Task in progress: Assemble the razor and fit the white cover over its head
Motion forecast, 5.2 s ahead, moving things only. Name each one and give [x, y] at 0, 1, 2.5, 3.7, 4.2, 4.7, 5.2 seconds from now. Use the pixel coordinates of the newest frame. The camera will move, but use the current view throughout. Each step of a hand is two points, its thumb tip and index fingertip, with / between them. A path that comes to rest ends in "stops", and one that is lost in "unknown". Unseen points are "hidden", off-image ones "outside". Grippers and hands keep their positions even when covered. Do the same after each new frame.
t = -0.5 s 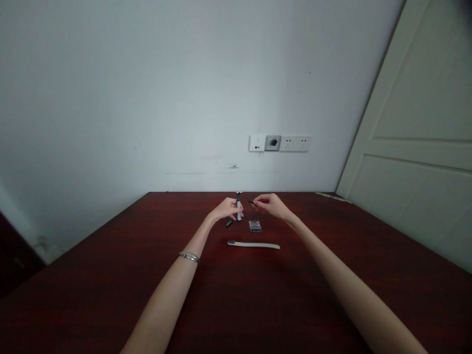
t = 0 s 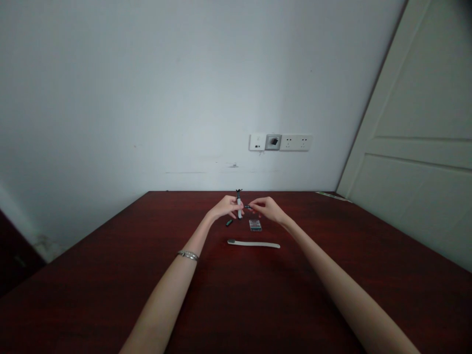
dark razor blade cartridge: [249, 207] [247, 206] [244, 187] [244, 192] stops
right hand: [251, 206]/[248, 209] [251, 209]/[247, 205] [249, 190]/[247, 187] [249, 195]/[247, 191] stops

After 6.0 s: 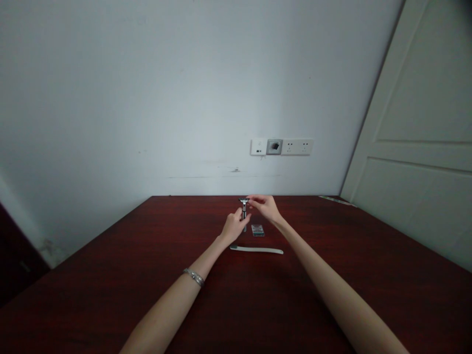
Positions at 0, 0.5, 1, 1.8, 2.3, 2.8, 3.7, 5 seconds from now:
silver and black razor handle: [244, 213] [244, 213] [243, 213] [240, 210] [239, 208] [240, 210] [243, 228] [241, 231]
dark razor blade cartridge: [245, 198] [245, 198] [244, 198] [243, 195] [237, 191] [238, 193] [240, 215] [237, 219]
left hand: [250, 216]/[247, 217] [250, 216]/[247, 217] [249, 215]/[246, 218] [246, 211]/[245, 212] [243, 205]/[243, 199] [244, 207]/[246, 202] [232, 206]/[233, 214] [229, 219]/[228, 222]
right hand: [249, 201]/[247, 199] [249, 202]/[247, 200] [249, 202]/[246, 200] [257, 197]/[254, 192] [247, 216]/[248, 220] [240, 220]/[243, 222] [242, 236]/[245, 238] [240, 239]/[244, 241]

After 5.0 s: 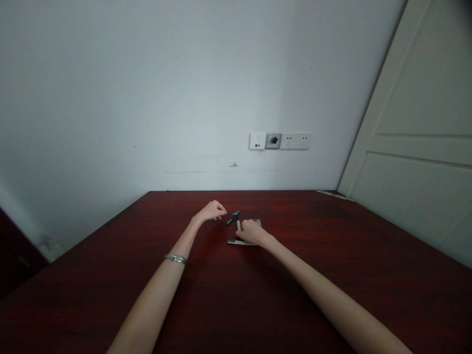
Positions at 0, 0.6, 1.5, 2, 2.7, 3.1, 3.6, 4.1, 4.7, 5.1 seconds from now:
dark razor blade cartridge: [229, 221] [229, 221] [229, 221] [229, 219] [242, 209] [243, 211] [245, 202] [244, 203] [242, 204] [243, 209]
left hand: [227, 213]/[226, 216] [224, 220]/[224, 222] [228, 227]/[233, 219] [230, 225]/[231, 220] [240, 215]/[244, 206] [242, 216]/[246, 206] [241, 207]/[241, 208] [241, 207]/[240, 210] [238, 207]/[237, 210] [238, 211]/[238, 214]
right hand: [237, 232]/[242, 234] [241, 217]/[249, 226] [262, 211]/[267, 217] [261, 209]/[265, 216] [244, 210]/[243, 211] [244, 209]/[244, 213] [249, 201]/[246, 204] [247, 203]/[244, 204] [247, 204]/[245, 200] [247, 211]/[246, 209]

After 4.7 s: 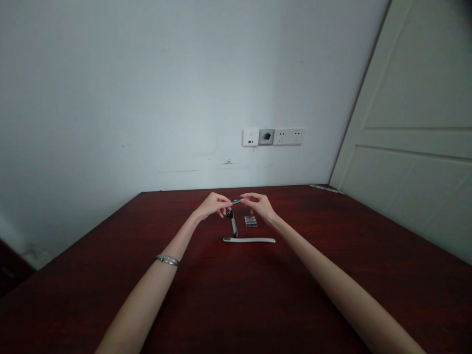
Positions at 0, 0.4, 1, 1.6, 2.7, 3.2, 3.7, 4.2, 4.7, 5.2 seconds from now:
dark razor blade cartridge: [236, 202] [237, 206] [241, 208] [251, 219] stops
left hand: [233, 205]/[232, 208] [233, 208]/[233, 211] [233, 210]/[233, 212] [218, 207]/[217, 212] [217, 211]/[215, 214] stops
right hand: [242, 201]/[240, 197] [241, 208]/[241, 206] [247, 211]/[246, 210] [257, 219]/[256, 219] [255, 220]/[254, 220] stops

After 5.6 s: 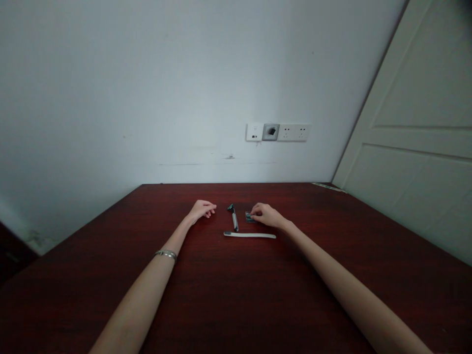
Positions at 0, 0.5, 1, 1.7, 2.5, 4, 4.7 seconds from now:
left hand: [217, 206]/[215, 210] [217, 206]/[216, 210] [217, 205]/[216, 209] [243, 202]/[241, 210] [243, 212]/[242, 215] [234, 200]/[234, 206] [238, 203]/[237, 208]

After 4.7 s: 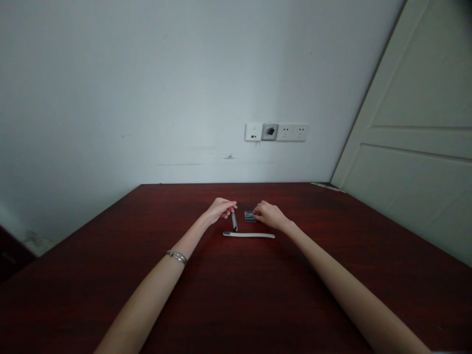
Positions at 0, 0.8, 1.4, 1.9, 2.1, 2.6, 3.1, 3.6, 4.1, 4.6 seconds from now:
white toothbrush: [249, 234] [249, 234] [249, 234] [248, 234] [249, 235] [249, 236] [248, 235] [275, 211] [309, 213] [308, 215]
left hand: [238, 202]/[237, 208] [236, 201]/[235, 207] [226, 194]/[225, 199] [225, 193]/[224, 198] [225, 193]/[224, 198] [224, 194]/[223, 199] [224, 194]/[223, 200] [228, 205]/[226, 208] [234, 211]/[230, 216] [235, 212]/[230, 217]
right hand: [255, 216]/[254, 216] [253, 218]/[251, 214] [242, 221]/[241, 221] [244, 238]/[243, 233] [245, 238]/[244, 234] [244, 239]/[243, 235] [248, 237]/[243, 236] [275, 213]/[270, 214] [306, 211]/[306, 211] [301, 209]/[302, 210]

